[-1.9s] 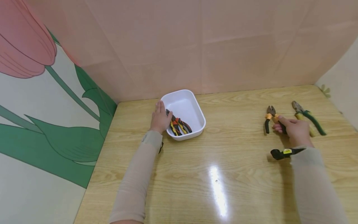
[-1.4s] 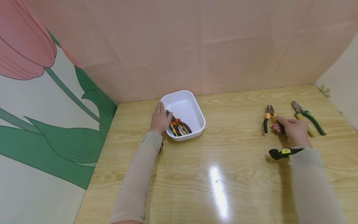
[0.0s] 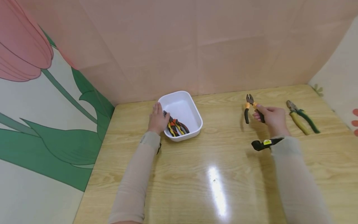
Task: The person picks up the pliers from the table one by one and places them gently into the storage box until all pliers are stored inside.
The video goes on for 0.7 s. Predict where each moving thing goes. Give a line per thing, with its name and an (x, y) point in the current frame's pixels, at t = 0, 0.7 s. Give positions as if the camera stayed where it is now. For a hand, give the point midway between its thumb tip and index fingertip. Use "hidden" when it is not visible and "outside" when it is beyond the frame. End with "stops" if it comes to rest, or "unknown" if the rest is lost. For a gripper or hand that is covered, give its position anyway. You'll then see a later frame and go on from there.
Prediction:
black and orange pliers: (251, 106) (242, 104)
right hand: (263, 107) (254, 105)

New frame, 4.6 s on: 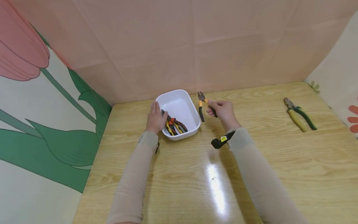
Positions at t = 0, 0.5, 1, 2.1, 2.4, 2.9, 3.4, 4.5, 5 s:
black and orange pliers: (204, 103) (197, 103) (191, 105) (182, 105) (182, 105) (181, 105) (181, 104) (179, 109) (178, 112)
right hand: (214, 103) (208, 103) (202, 105) (193, 106) (191, 105) (190, 105) (191, 104) (188, 108) (187, 112)

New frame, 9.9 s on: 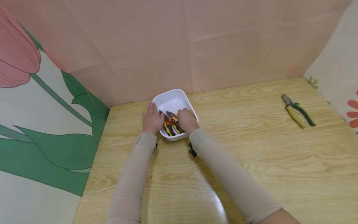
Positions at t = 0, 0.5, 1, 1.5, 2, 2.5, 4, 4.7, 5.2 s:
right hand: (186, 118) (185, 114) (184, 113) (183, 111) (182, 110) (182, 110) (196, 105) (208, 103) (217, 100)

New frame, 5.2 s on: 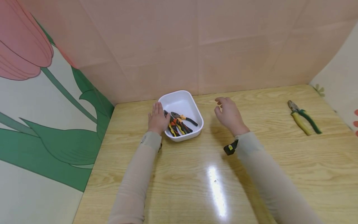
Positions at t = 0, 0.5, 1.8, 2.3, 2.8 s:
right hand: (223, 103) (232, 100) (262, 100) (277, 101) (291, 104)

